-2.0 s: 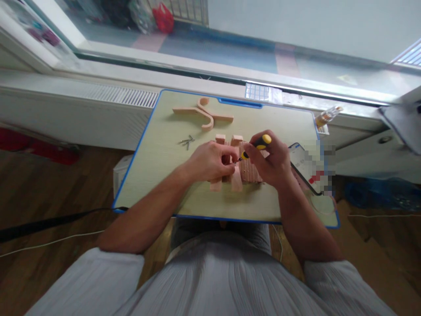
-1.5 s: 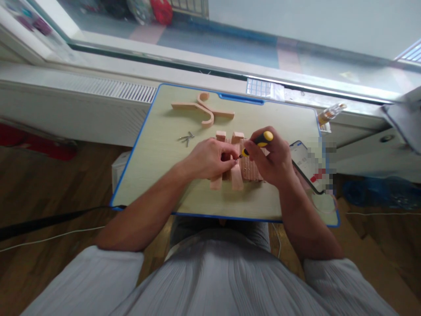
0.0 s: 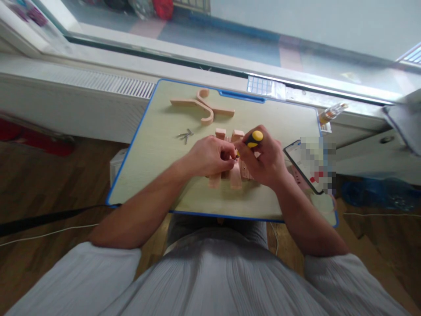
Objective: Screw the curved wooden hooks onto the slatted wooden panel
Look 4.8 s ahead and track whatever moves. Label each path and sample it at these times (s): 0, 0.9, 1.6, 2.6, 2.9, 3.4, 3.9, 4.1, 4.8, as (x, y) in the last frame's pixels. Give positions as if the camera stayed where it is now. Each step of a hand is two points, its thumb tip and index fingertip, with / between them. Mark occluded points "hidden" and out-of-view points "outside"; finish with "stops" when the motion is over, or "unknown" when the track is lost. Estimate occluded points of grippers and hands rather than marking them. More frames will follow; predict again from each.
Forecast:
yellow and black screwdriver: (251, 142) (251, 137) (244, 134) (251, 136) (249, 135) (252, 142) (250, 140) (249, 137) (244, 134)
left hand: (232, 162)/(230, 166) (240, 156)/(240, 157) (242, 157)/(238, 154) (244, 154)/(238, 153) (235, 147)/(233, 155) (234, 153)/(241, 151) (243, 158)/(241, 155) (242, 157)/(240, 155) (240, 155)/(239, 155)
right hand: (237, 145)/(246, 148) (237, 142)/(244, 138) (237, 142)/(245, 125) (241, 138)/(256, 127) (240, 135)/(255, 125) (244, 147)/(259, 134) (240, 143)/(253, 135) (237, 144)/(247, 134) (242, 134)/(244, 130)

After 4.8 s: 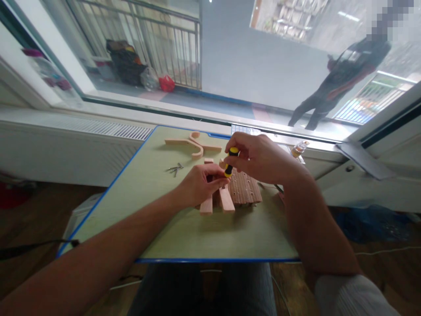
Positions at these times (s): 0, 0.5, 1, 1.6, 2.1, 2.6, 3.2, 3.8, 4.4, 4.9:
left hand: (229, 181)/(229, 182) (231, 184)/(228, 182) (231, 181)/(230, 182) (231, 182)/(230, 181) (230, 180)/(232, 179) (234, 180)/(229, 179) (233, 179)/(235, 180) (232, 179)/(232, 174) (233, 175)/(234, 179) (232, 180)/(233, 165)
right hand: (228, 159)/(230, 156) (223, 162)/(234, 158) (234, 165)/(231, 163) (223, 163)/(237, 164) (240, 161)/(237, 161) (222, 155)/(233, 157) (237, 165)/(223, 160) (224, 157)/(231, 156) (233, 161)/(225, 161) (218, 158)/(233, 158)

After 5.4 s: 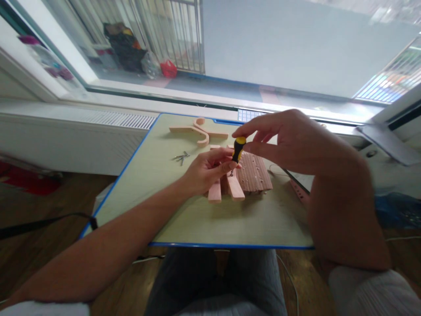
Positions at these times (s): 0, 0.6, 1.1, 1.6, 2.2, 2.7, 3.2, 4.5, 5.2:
right hand: (247, 147)/(234, 145) (241, 150)/(249, 150) (249, 143)/(239, 145) (248, 150)/(251, 153) (251, 148)/(246, 141) (300, 172)/(299, 167) (303, 189)/(315, 169) (234, 148)/(244, 142) (243, 140)/(238, 128)

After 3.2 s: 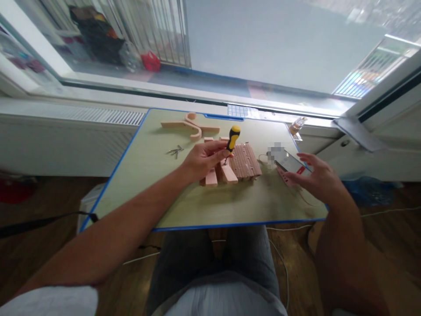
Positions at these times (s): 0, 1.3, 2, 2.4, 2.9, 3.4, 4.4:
yellow and black screwdriver: (232, 140) (233, 138) (230, 133) (232, 129) (231, 135) stops
right hand: (286, 173)/(296, 156) (226, 138)/(235, 132) (234, 130)/(229, 119) (227, 133)/(232, 125) (231, 139)/(229, 121) (233, 138)/(228, 119) (235, 137)/(227, 116)

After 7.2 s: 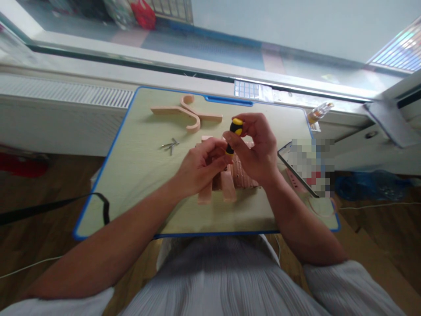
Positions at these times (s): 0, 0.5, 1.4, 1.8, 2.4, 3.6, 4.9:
yellow and black screwdriver: (234, 135) (233, 137) (235, 139) (230, 138) (233, 140) (233, 142) (235, 144)
left hand: (234, 159)/(233, 151) (237, 159)/(235, 153) (235, 160)/(236, 155) (230, 157)/(233, 161) (235, 164)/(233, 153) stops
right hand: (227, 137)/(234, 125) (229, 138)/(228, 117) (232, 140)/(226, 119) (227, 143)/(223, 124) (223, 146)/(233, 129) (227, 148)/(231, 131) (236, 147)/(233, 128)

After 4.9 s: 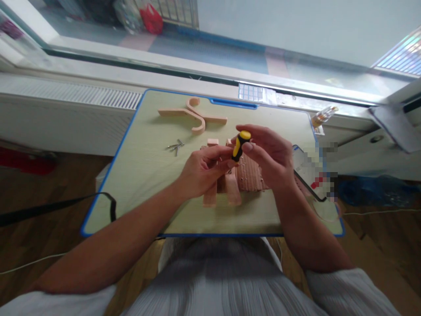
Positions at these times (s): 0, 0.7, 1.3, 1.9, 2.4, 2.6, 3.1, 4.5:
right hand: (242, 149)/(239, 130) (232, 153)/(237, 132) (238, 152)/(248, 136) (241, 151)/(238, 128) (229, 153)/(239, 134) (236, 151)/(238, 127) (232, 152)/(243, 136) (238, 152)/(236, 134)

